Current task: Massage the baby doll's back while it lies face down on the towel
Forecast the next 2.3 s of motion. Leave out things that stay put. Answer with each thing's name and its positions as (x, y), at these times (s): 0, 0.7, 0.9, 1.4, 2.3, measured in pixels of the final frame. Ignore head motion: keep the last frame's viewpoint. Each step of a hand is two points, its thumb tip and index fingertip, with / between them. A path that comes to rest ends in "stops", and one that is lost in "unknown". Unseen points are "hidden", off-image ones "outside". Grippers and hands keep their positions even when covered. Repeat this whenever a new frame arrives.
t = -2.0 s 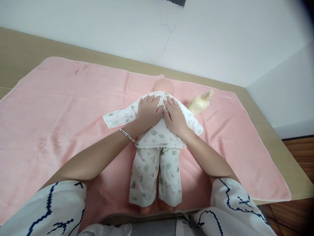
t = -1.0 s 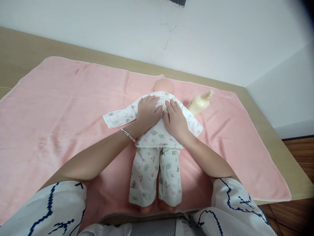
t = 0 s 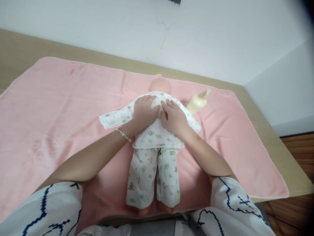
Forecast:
left hand: (156, 106)/(156, 98) (157, 106)/(157, 100) (161, 114)/(161, 104) (158, 108)/(159, 102) (157, 107)/(159, 99)
right hand: (163, 112)/(161, 102) (162, 117)/(159, 106) (166, 108)/(164, 99) (165, 116)/(159, 109) (167, 106)/(167, 97)

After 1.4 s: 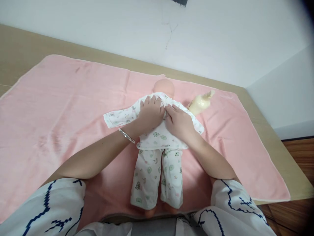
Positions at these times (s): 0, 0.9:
right hand: (168, 116)/(163, 109) (171, 106)/(170, 97)

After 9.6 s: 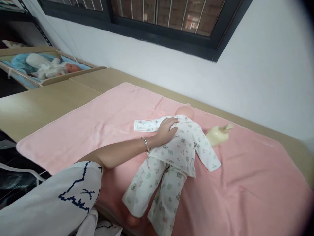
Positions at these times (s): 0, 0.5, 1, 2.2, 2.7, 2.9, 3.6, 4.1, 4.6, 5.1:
left hand: (177, 125)/(181, 120) (175, 125)/(180, 120) (188, 121)/(192, 122) unknown

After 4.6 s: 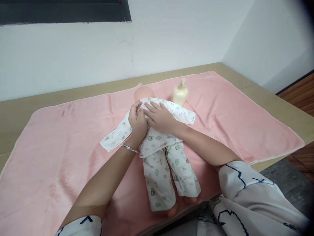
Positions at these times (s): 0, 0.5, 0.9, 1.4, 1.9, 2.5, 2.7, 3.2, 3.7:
left hand: (141, 110)/(143, 103) (143, 113)/(143, 105) (147, 113)/(146, 107) (150, 115)/(150, 109) (151, 115)/(147, 108) (146, 113)/(142, 106) (146, 114)/(143, 107) (147, 114)/(144, 107) (144, 113)/(145, 113)
right hand: (148, 118)/(143, 108) (152, 115)/(153, 109) (152, 110)/(153, 104) (153, 109)/(153, 101) (152, 113)/(150, 106) (151, 113)/(150, 105) (152, 109)/(152, 101) (152, 111)/(152, 101) (148, 123)/(145, 111)

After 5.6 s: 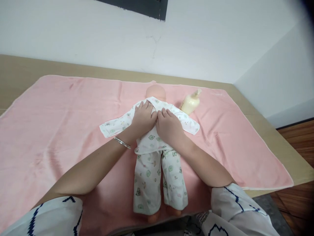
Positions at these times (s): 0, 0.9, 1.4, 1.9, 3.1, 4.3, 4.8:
right hand: (158, 119)/(158, 110) (162, 117)/(163, 109) (162, 115)/(163, 109) (162, 113)/(162, 105) (166, 111)/(161, 102) (173, 107)/(163, 95) (198, 98)/(194, 84)

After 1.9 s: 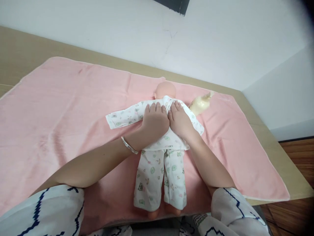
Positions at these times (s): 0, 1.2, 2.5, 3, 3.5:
left hand: (165, 116)/(163, 106) (162, 108)/(162, 101) (166, 114)/(167, 106) (194, 95)/(201, 97) (194, 102)/(199, 105)
right hand: (170, 111)/(172, 103) (176, 109)/(172, 100) (187, 106)/(176, 93) (211, 101)/(207, 86) (209, 98)/(210, 81)

